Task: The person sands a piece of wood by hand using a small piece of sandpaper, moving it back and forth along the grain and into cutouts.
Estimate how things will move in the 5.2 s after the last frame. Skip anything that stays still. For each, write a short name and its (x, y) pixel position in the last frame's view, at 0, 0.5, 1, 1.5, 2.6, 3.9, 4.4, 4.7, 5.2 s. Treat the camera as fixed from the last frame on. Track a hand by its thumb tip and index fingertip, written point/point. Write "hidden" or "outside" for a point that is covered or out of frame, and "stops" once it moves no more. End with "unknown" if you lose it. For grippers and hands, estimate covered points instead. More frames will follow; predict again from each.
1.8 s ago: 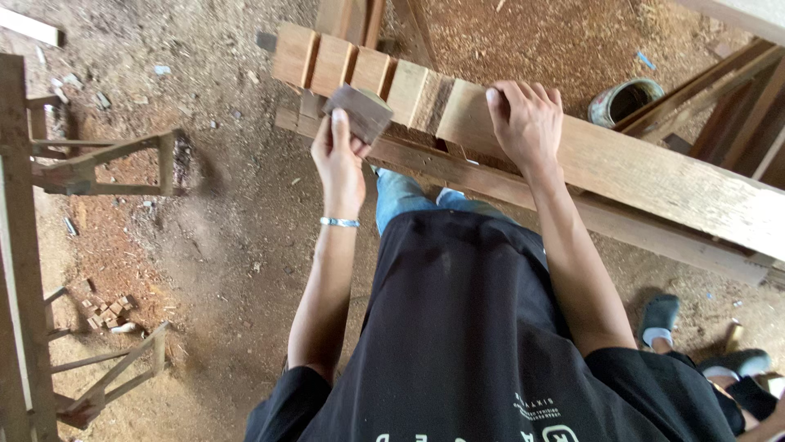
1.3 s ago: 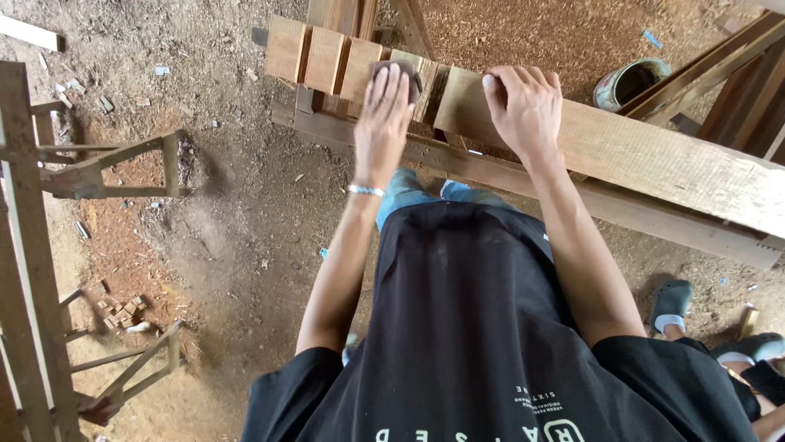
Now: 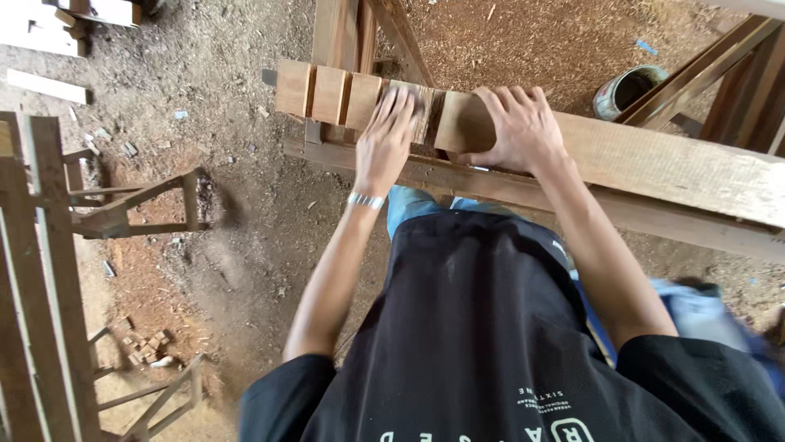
small brown piece of sandpaper: (404, 102) (406, 113) (408, 107) (408, 98) (401, 85) (405, 123) (391, 142) (403, 138) (412, 134)
left hand: (413, 115)/(412, 92) (415, 130)/(413, 106) (417, 122)/(414, 97) (419, 116)/(414, 89) (410, 107)/(402, 80) (417, 142)/(410, 112) (382, 159)/(385, 139) (399, 154)/(403, 129) (408, 151)/(412, 124)

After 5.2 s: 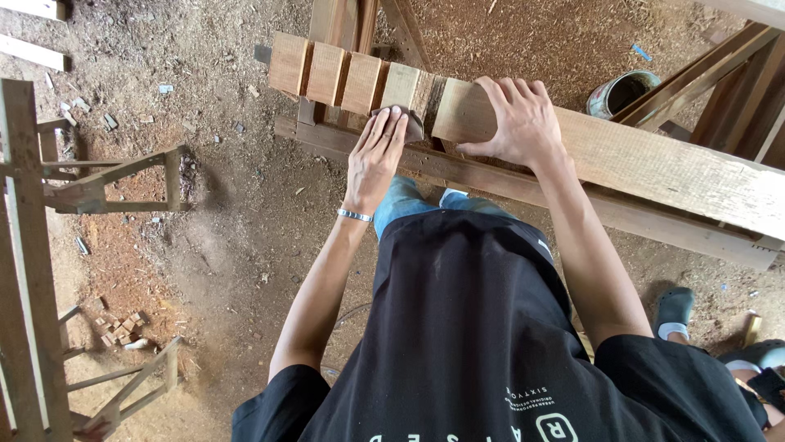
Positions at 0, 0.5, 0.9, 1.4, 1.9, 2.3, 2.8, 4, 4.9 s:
small brown piece of sandpaper: (402, 124) (411, 127) (417, 117) (409, 131) (410, 130) (408, 129) (412, 127) (413, 119) (444, 104)
left hand: (397, 141)/(403, 114) (399, 148)/(416, 119) (401, 139)/(415, 108) (391, 152)/(413, 121) (395, 152)/(412, 122) (391, 149)/(410, 118) (397, 145)/(416, 113) (400, 138)/(414, 107) (423, 126)/(441, 96)
right hand: (459, 155)/(487, 77) (462, 157)/(491, 75) (465, 159)/(491, 79) (462, 157)/(487, 78) (458, 162)/(487, 80) (461, 158)/(488, 79) (459, 160)/(488, 75) (459, 163)/(488, 81) (491, 167)/(513, 89)

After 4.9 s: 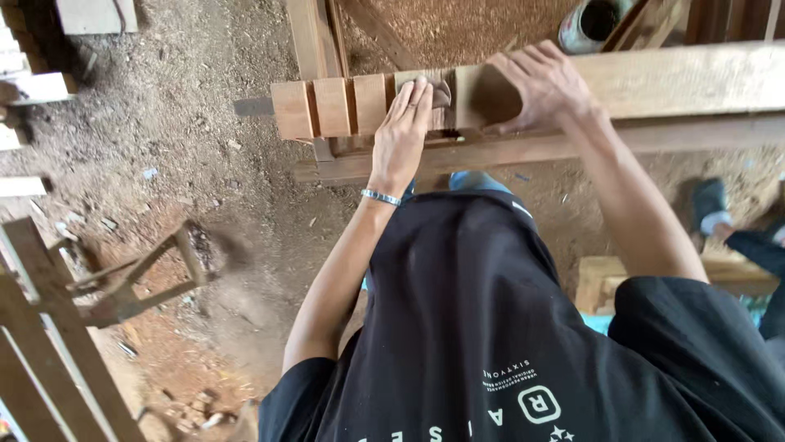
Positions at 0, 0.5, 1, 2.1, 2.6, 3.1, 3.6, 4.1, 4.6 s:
small brown piece of sandpaper: (430, 93) (427, 122) (421, 138) (391, 114) (398, 111) (391, 110) (368, 120) (355, 61) (366, 60)
left hand: (417, 122)/(425, 87) (411, 142)/(427, 114) (404, 148)/(424, 125) (389, 129)/(402, 101) (389, 129)/(397, 102) (393, 125)/(387, 101) (356, 130)/(349, 117) (358, 71)/(347, 67) (366, 70)/(362, 73)
right hand: (496, 137)/(492, 54) (493, 143)/(489, 62) (495, 144)/(490, 64) (486, 143)/(490, 60) (474, 140)/(475, 54) (462, 124)/(470, 37) (467, 128)/(469, 52) (463, 123)/(469, 33) (465, 124)/(471, 37)

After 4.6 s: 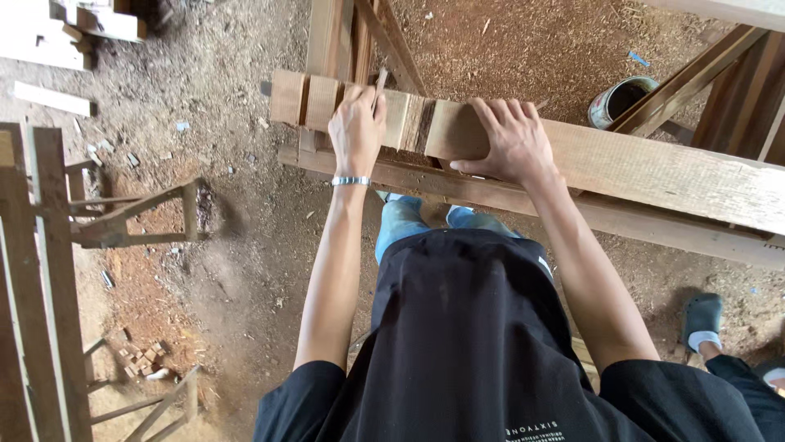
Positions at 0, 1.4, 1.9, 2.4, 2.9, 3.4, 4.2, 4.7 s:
small brown piece of sandpaper: (380, 85) (394, 145) (361, 177) (362, 141) (384, 99) (362, 84) (364, 98) (379, 87)
left hand: (378, 93)/(374, 95) (380, 142)/(386, 143) (354, 177)/(356, 181) (357, 140)/(351, 148) (379, 107)/(375, 105) (363, 101)/(361, 105) (367, 115)/(363, 102) (379, 103)/(378, 96)
right hand: (451, 169)/(478, 92) (415, 124)/(409, 135) (378, 181)/(380, 177) (410, 168)/(410, 163) (464, 136)/(468, 123) (452, 128)/(464, 100) (463, 132)/(473, 94) (465, 129)/(476, 91)

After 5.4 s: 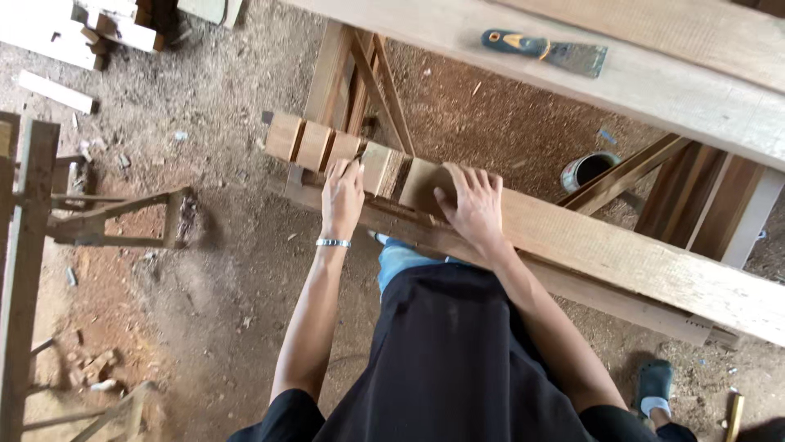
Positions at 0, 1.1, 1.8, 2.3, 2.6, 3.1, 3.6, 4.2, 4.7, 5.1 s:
small brown piece of sandpaper: (358, 158) (360, 146) (363, 136) (365, 133) (359, 154) (354, 160) (351, 164) (357, 151) (356, 163) (351, 171)
left hand: (360, 168)/(360, 162) (360, 155)/(361, 145) (361, 149)/(363, 141) (361, 151)/(364, 139) (354, 165)/(358, 149) (353, 170)/(355, 157) (352, 171)/(353, 159) (358, 160)/(361, 147) (358, 171)/(357, 159) (354, 179)/(355, 164)
right hand: (437, 192)/(447, 164) (409, 213)/(432, 151) (407, 210)/(430, 149) (408, 209)/(430, 150) (409, 212)/(427, 151) (409, 212)/(428, 151) (411, 210)/(429, 149) (414, 213)/(433, 151) stops

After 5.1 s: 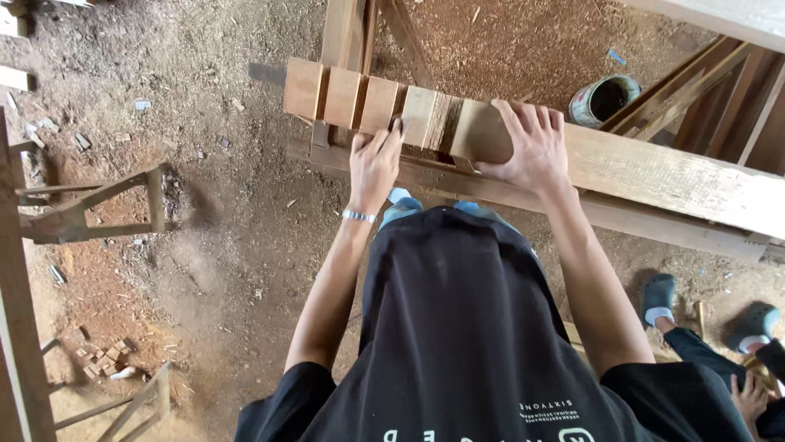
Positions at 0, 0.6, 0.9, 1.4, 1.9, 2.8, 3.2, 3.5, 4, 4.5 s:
small brown piece of sandpaper: (397, 124) (404, 119) (409, 99) (401, 132) (404, 114) (400, 149) (387, 151) (366, 157) (337, 162) (341, 153)
left hand: (401, 134)/(402, 115) (404, 137)/(403, 119) (412, 111)/(411, 100) (405, 141)/(403, 128) (406, 127)/(406, 101) (405, 161)/(403, 145) (385, 158)/(381, 152) (359, 153)/(359, 150) (328, 158)/(330, 162) (336, 150)/(337, 157)
right hand: (478, 167)/(498, 98) (480, 171)/(500, 102) (479, 171)/(503, 98) (484, 167)/(502, 97) (483, 166)/(506, 93) (483, 165)/(503, 98) (479, 167)/(504, 98) (433, 180)/(428, 125) (432, 150)/(423, 100) (440, 107)/(456, 72)

